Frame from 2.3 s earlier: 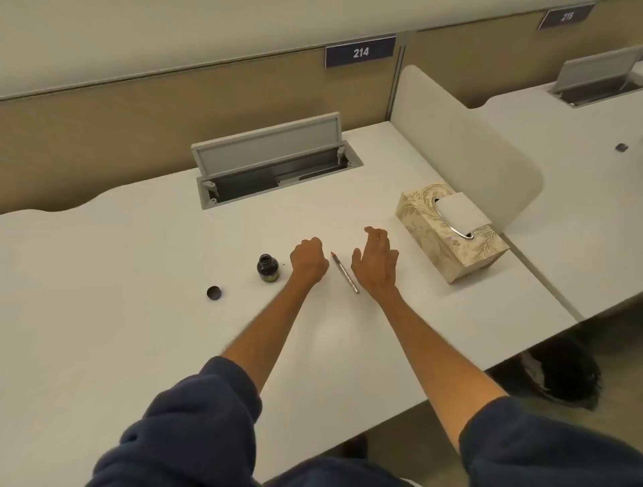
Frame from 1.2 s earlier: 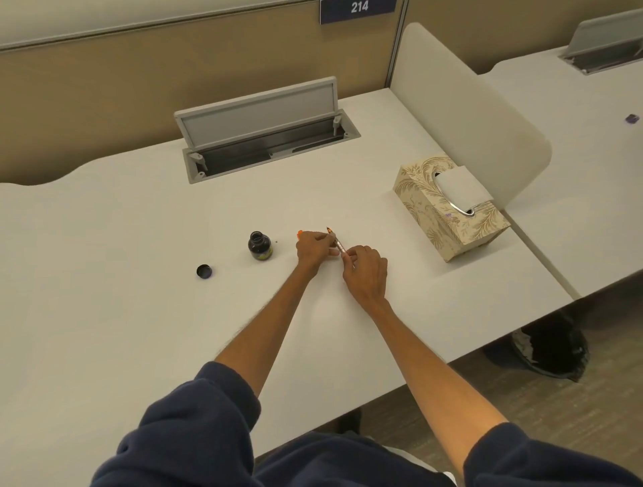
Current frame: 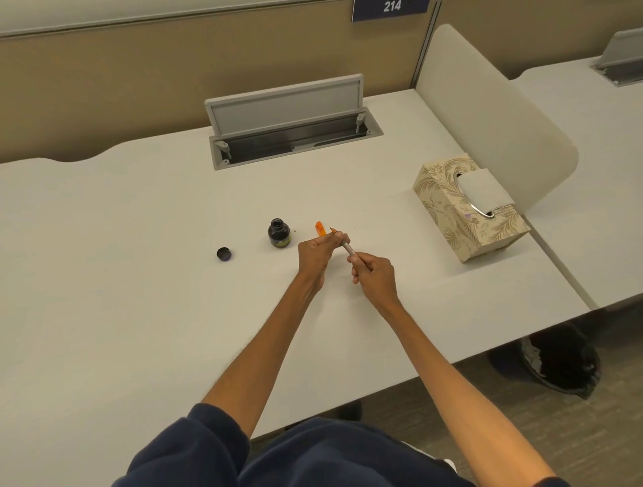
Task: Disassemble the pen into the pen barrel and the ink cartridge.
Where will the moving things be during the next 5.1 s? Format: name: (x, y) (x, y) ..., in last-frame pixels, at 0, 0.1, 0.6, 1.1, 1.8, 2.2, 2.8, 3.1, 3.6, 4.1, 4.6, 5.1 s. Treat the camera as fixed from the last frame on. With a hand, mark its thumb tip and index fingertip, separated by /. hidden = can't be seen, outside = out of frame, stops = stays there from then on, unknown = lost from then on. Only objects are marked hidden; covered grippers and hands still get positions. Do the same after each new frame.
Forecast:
silver pen barrel: (356, 258) (357, 257) (357, 256) (356, 250) (355, 248) (352, 248) (349, 248) stops
ink cartridge with nib and red end: (340, 237) (339, 237) (335, 234) (334, 235) (334, 234) (332, 233) (330, 233) (326, 234) (329, 233) stops
left hand: (342, 236)/(347, 240) (341, 235)/(346, 238) (336, 233)/(338, 233) (334, 234)/(334, 231) (332, 233)/(334, 232) (331, 233)/(332, 232) (328, 230)/(331, 230) (324, 231)/(326, 229) (327, 230)/(330, 230) stops
right hand: (356, 256)/(348, 265) (354, 255)/(347, 262) (355, 255)/(351, 254) (357, 250)/(354, 248) (355, 244)/(351, 249) (356, 242)/(349, 247) (355, 241)/(343, 254) (347, 247)/(344, 248) (350, 244)/(340, 252) (352, 243)/(343, 250) stops

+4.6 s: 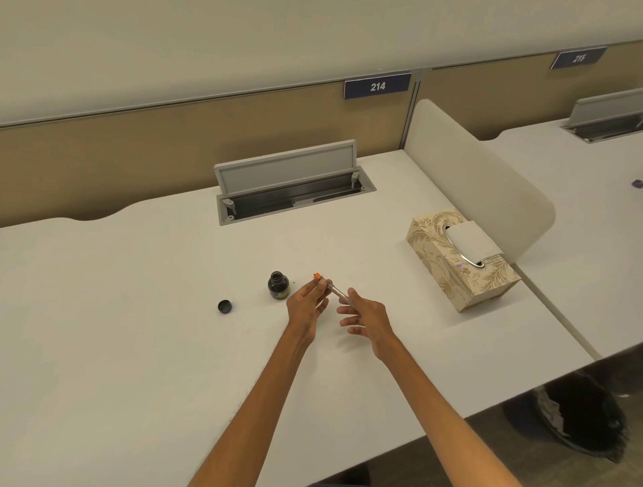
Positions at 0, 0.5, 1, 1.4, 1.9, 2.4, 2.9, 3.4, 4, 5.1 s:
silver pen barrel: (345, 298) (342, 296) (342, 295) (341, 299) (345, 298) (356, 289) (365, 290) (365, 302) (363, 304) (369, 313)
ink cartridge with nib and red end: (329, 285) (328, 284) (329, 284) (327, 285) (322, 278) (308, 278) (322, 309) (322, 316) (321, 318) (302, 277)
left hand: (325, 283)/(328, 281) (326, 283)/(328, 280) (326, 282)/(327, 279) (326, 283)/(327, 281) (314, 272)/(316, 270) (298, 267)/(298, 265) (318, 291)/(316, 292) (320, 299)/(317, 300) (318, 301)/(316, 303) (292, 275)/(297, 277)
right hand: (351, 290)/(340, 302) (347, 291)/(340, 297) (346, 294)/(343, 292) (339, 304)/(341, 298) (344, 303)/(346, 297) (357, 295)/(358, 288) (365, 293)/(368, 292) (365, 303)/(368, 302) (361, 306)/(372, 302) (324, 276)/(323, 277)

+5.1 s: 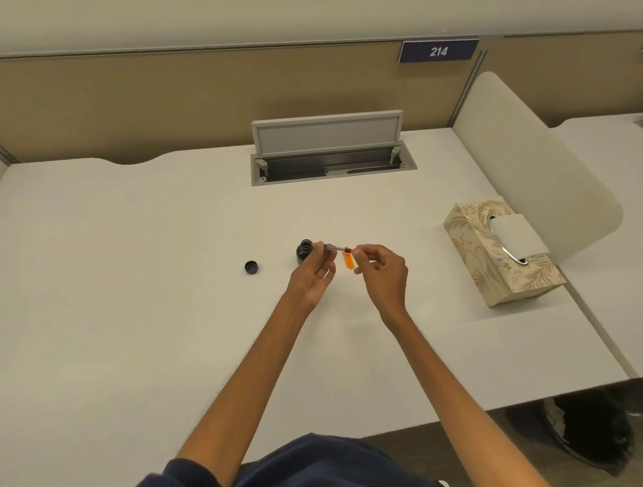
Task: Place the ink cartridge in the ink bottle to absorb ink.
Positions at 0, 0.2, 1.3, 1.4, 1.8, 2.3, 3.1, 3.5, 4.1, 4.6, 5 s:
ink cartridge with nib and red end: (335, 248) (335, 229) (307, 225) (307, 225) (307, 227) stops
left hand: (324, 245)/(328, 248) (313, 255)/(313, 257) (306, 234)/(306, 231) (304, 235)/(305, 231) (304, 235)/(305, 233) stops
right hand: (358, 250)/(357, 251) (356, 220)/(355, 222) (300, 207)/(309, 207) (298, 208)/(307, 209) (297, 209)/(308, 211) (296, 215)/(307, 216) stops

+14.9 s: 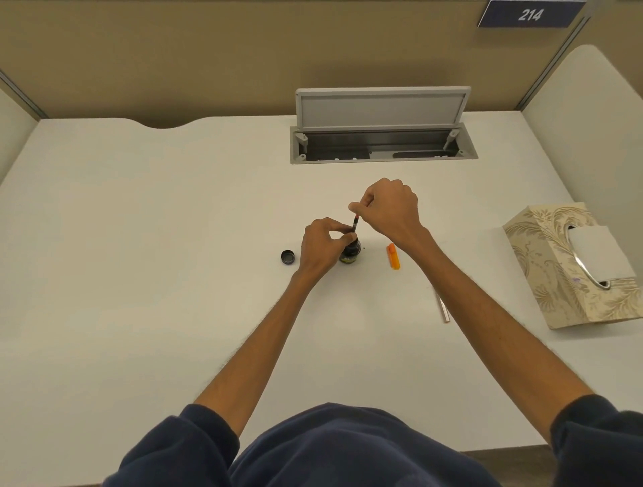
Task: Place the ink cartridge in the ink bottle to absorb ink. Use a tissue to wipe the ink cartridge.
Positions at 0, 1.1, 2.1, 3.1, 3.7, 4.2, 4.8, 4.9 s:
ink cartridge with nib and red end: (355, 224) (355, 223) (387, 226) (418, 263) (443, 280) (506, 279) (513, 273) (512, 270)
left hand: (352, 234)/(352, 231) (353, 232)/(352, 228) (375, 228)/(366, 215) (416, 258)/(416, 258) (443, 274)/(443, 275) (512, 272)/(510, 274) (519, 265)/(516, 268) (517, 262)/(515, 266)
right hand: (352, 201)/(364, 209) (350, 198)/(363, 208) (414, 230)/(413, 229) (425, 295)/(417, 298) (473, 303)/(466, 299) (571, 276)/(567, 274) (598, 258)/(608, 252) (599, 258)/(601, 252)

